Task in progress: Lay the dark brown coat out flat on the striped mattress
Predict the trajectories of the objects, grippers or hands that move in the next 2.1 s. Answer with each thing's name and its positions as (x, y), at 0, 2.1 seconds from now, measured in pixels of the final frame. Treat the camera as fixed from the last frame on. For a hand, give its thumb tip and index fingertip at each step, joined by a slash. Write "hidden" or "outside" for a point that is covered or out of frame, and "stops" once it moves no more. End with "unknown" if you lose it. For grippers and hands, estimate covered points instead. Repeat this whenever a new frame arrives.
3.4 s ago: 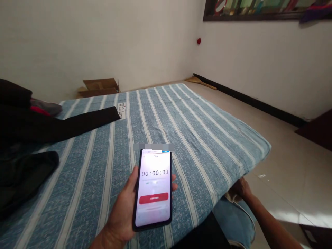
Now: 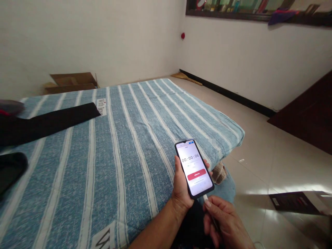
black smartphone: (194, 168) (205, 181)
left hand: (179, 156)/(201, 157) (211, 184)/(211, 185)
right hand: (205, 200)/(204, 212) (205, 174)/(202, 179)

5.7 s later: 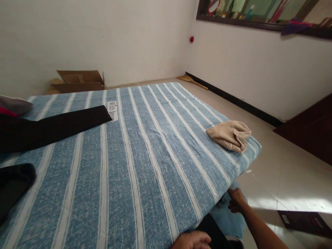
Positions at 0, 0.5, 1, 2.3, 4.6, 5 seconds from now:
dark brown coat: (44, 130) (44, 130) (44, 130) (44, 130) (82, 197) (83, 197)

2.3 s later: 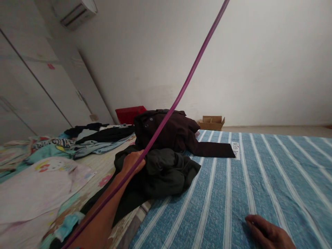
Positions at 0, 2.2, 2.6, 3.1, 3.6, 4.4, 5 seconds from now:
dark green garment: (153, 176) (143, 173) stops
dark brown coat: (171, 131) (212, 190) (216, 190) (204, 185) (202, 190) (198, 168) (193, 166)
left hand: (143, 159)/(147, 154) (202, 155)/(196, 152) (206, 154)/(204, 154) (167, 136)/(163, 135) (161, 144)/(160, 144) (192, 135)/(192, 136) (177, 133)/(176, 134)

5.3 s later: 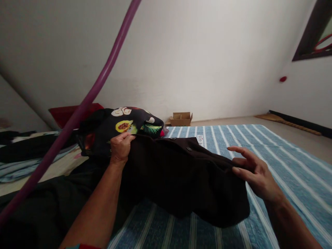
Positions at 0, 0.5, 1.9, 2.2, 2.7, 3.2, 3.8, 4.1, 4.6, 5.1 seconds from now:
dark brown coat: (179, 176) (180, 187) (200, 198) (201, 204) (199, 192) (202, 192) stops
left hand: (134, 136)/(135, 138) (133, 143)/(132, 144) (148, 164)/(152, 167) (163, 176)/(170, 170) (183, 206)/(185, 208) (192, 201)/(198, 203) (195, 208)/(199, 205) (194, 199)/(199, 199) (193, 215)/(199, 202) (190, 214)/(195, 203)
right hand: (231, 167)/(227, 152) (224, 192)/(221, 186) (263, 232)/(256, 223) outside (206, 215)/(203, 212) (210, 212)/(206, 215) (209, 214)/(207, 217) (209, 211)/(207, 216) (209, 213)/(208, 218) (208, 214)/(207, 217)

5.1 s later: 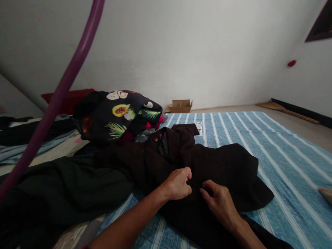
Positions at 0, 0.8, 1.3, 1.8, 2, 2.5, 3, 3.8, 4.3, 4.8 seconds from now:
left hand: (186, 189)/(191, 181) (185, 186)/(189, 185) (187, 186)/(190, 183) (184, 187)/(187, 179) (183, 188)/(188, 181) (180, 190)/(186, 185) (181, 193)/(183, 185) (146, 149)/(144, 146) (131, 151)/(126, 152) (163, 137)/(161, 144)
right hand: (202, 189)/(201, 192) (191, 191)/(186, 189) (192, 189)/(189, 188) (193, 192)/(189, 187) (193, 192)/(189, 187) (190, 195)/(187, 188) (189, 196)/(187, 186) (199, 186)/(197, 183) (206, 178)/(206, 178) (192, 180)/(191, 170)

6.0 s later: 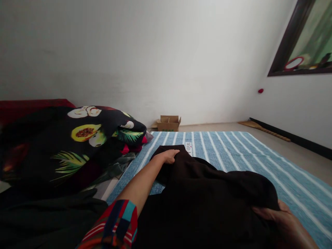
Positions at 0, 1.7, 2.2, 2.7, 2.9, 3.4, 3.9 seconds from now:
dark brown coat: (205, 201) (214, 179) (204, 174) (203, 177) (205, 179) (206, 182) (207, 181)
left hand: (177, 163)/(181, 154) (142, 122)/(141, 120) (170, 138)/(168, 137) (177, 165)/(172, 170) (182, 162)/(180, 156) (181, 157)/(187, 157) (184, 152)/(182, 148)

